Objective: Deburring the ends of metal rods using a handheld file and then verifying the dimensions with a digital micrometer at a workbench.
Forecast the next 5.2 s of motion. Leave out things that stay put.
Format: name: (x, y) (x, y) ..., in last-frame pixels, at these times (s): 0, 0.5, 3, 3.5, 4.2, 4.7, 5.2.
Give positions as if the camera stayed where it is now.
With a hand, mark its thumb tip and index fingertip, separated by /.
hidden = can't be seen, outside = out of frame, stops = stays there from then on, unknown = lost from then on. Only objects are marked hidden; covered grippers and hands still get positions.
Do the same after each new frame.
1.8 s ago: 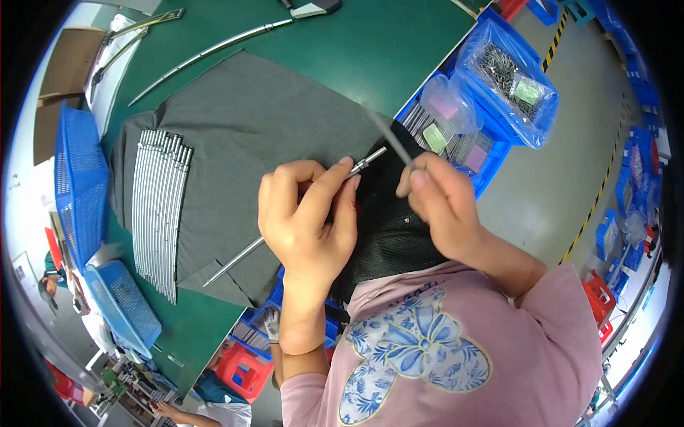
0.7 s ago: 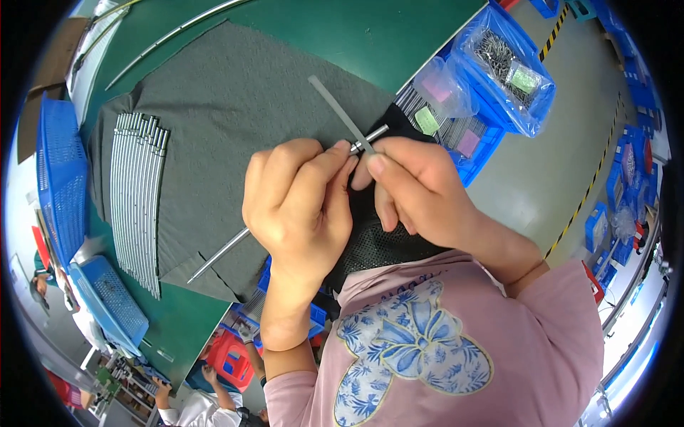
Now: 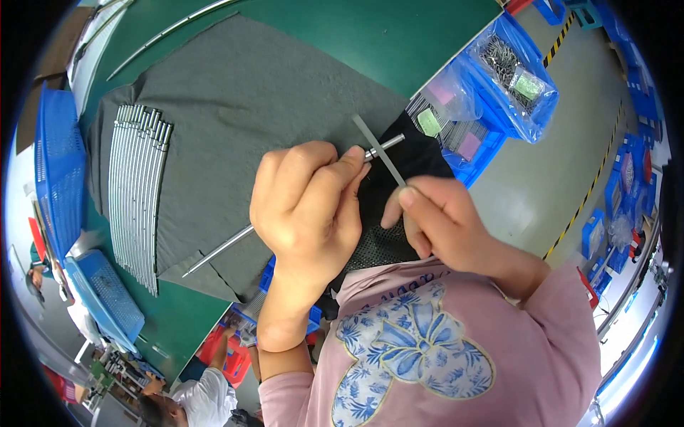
flat hand file: (390, 167) (389, 165) (378, 138) (379, 134) (377, 131) (364, 112) (356, 108)
right hand: (399, 187)/(394, 222) (397, 189)/(389, 222) (425, 189)/(404, 162) (415, 201)/(395, 159) (411, 199)/(394, 160) (406, 189)/(382, 149) (398, 179)/(377, 137)

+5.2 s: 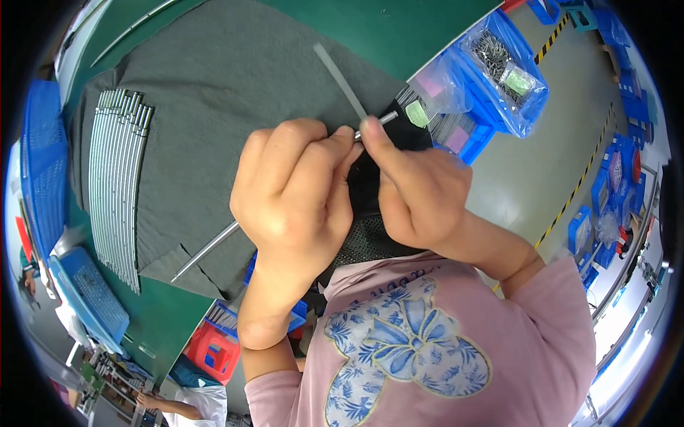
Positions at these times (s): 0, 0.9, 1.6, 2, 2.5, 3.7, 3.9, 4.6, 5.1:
flat hand file: (351, 94) (363, 118) (394, 156) (402, 67) (418, 35) (364, 130) (363, 126) (358, 109) (360, 110)
right hand: (391, 170)/(372, 124) (397, 180)/(381, 140) (419, 201)/(409, 168) (419, 139)/(404, 104) (384, 95)/(401, 55) (393, 187)/(384, 147) (394, 187)/(381, 143) (385, 170)/(370, 138) (368, 155)/(359, 138)

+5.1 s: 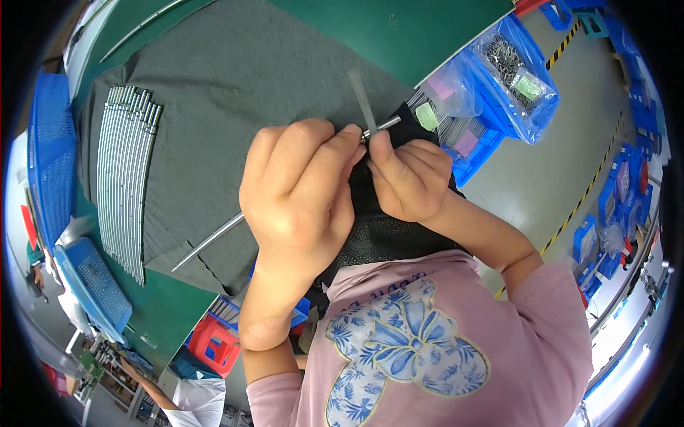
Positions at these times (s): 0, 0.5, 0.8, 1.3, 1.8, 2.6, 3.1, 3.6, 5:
flat hand file: (368, 111) (363, 101) (354, 96) (351, 88) (363, 108) (364, 122) (379, 145) (403, 134) (424, 14)
steel rod with collar: (285, 187) (286, 188) (284, 191) (288, 188) (287, 187) (289, 186) (289, 186) (287, 182) (298, 174)
left hand: (344, 158)/(347, 133) (343, 155)/(349, 130) (345, 154)/(348, 131) (346, 154)/(352, 131) (346, 153)/(349, 129) (343, 148)/(348, 129) (345, 145)/(348, 131) (340, 144)/(341, 132) (350, 141)/(348, 131)
right hand: (374, 156)/(365, 139) (374, 150)/(364, 124) (392, 162)/(379, 130) (399, 163)/(379, 127) (399, 169)/(379, 130) (391, 164)/(373, 137) (394, 171)/(384, 152) (419, 191)/(420, 152) (400, 79)/(405, 39)

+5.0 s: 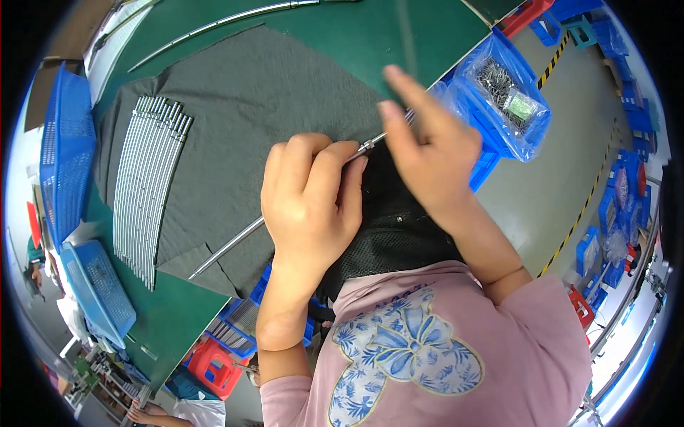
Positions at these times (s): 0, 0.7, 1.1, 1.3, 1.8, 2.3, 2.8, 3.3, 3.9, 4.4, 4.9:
flat hand file: (408, 48) (465, 92) (463, 92) (444, 95) (441, 90) (398, 145) (381, 145) (371, 143) (379, 153) (380, 156) (376, 142)
steel rod with collar: (305, 189) (206, 64) (192, 59) stops
steel rod with collar: (162, 203) (162, 203) (162, 203) (162, 203) (179, 221) (270, 207) (276, 205) (276, 205) (285, 207) stops
left hand: (350, 162)/(347, 152) (326, 52)/(320, 37) (248, 78)/(241, 67) (187, 168)/(182, 169) (205, 189)/(196, 180) (318, 185)/(314, 163) (338, 162)/(336, 150) (344, 160)/(342, 148) (347, 169)/(349, 154) (346, 174)/(350, 158) (343, 187)/(349, 157)
right hand: (391, 106)/(392, 71) (469, 118)/(466, 101) (473, 119)/(469, 101) (454, 121)/(449, 99) (437, 144)/(431, 116) (411, 188)/(408, 146) (403, 197)/(395, 152) (403, 195)/(387, 160) (413, 204)/(389, 168) (419, 206)/(389, 171) (396, 195)/(379, 164)

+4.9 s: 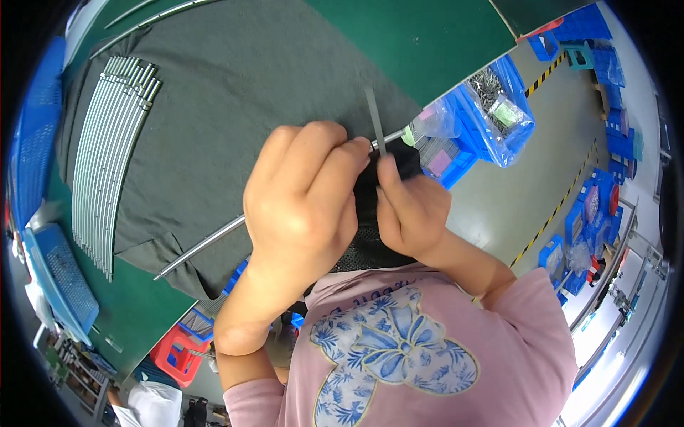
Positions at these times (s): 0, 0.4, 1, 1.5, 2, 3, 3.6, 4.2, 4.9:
flat hand file: (378, 130) (378, 144) (370, 114) (379, 145) (382, 155) (453, 150) (414, 89) (465, 109) (400, 106)
left hand: (341, 177)/(356, 145) (340, 175)/(355, 143) (340, 173)/(355, 141) (343, 173)/(357, 142) (340, 174)/(355, 142) (339, 160)/(349, 144) (338, 154)/(344, 144) (332, 149)/(340, 139) (337, 162)/(338, 156)
right hand: (389, 188)/(381, 156) (387, 183)/(380, 152) (379, 165)/(371, 141) (385, 178)/(380, 151) (391, 184)/(380, 158) (423, 163)/(436, 134) (368, 133)/(388, 146) (398, 135)/(416, 128) (381, 143)/(390, 131)

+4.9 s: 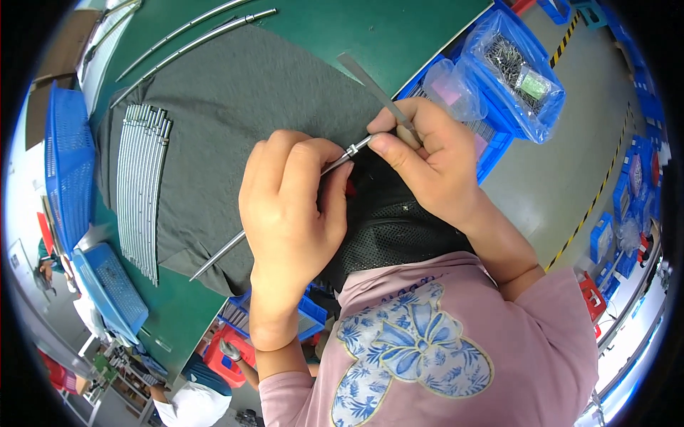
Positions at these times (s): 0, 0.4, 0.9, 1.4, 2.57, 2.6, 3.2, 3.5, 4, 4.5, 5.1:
flat hand file: (385, 100) (373, 130) (361, 146) (369, 146) (371, 132) (368, 125) (371, 134) (379, 147) (363, 120) (360, 124) (349, 120)
left hand: (333, 165)/(327, 160) (337, 162)/(332, 157) (338, 157)/(336, 153) (343, 160)/(339, 151) (340, 165)/(338, 151) (340, 166)/(338, 153) (341, 164)/(338, 158) stops
right hand: (372, 140)/(381, 126) (398, 159)/(394, 155) (388, 184)/(379, 153) (410, 197)/(382, 165) (401, 189)/(379, 163) (396, 184)/(373, 157) (397, 191)/(375, 163) (402, 199)/(380, 168) (396, 188)/(371, 157) (393, 184)/(369, 152) (402, 194)/(373, 158)

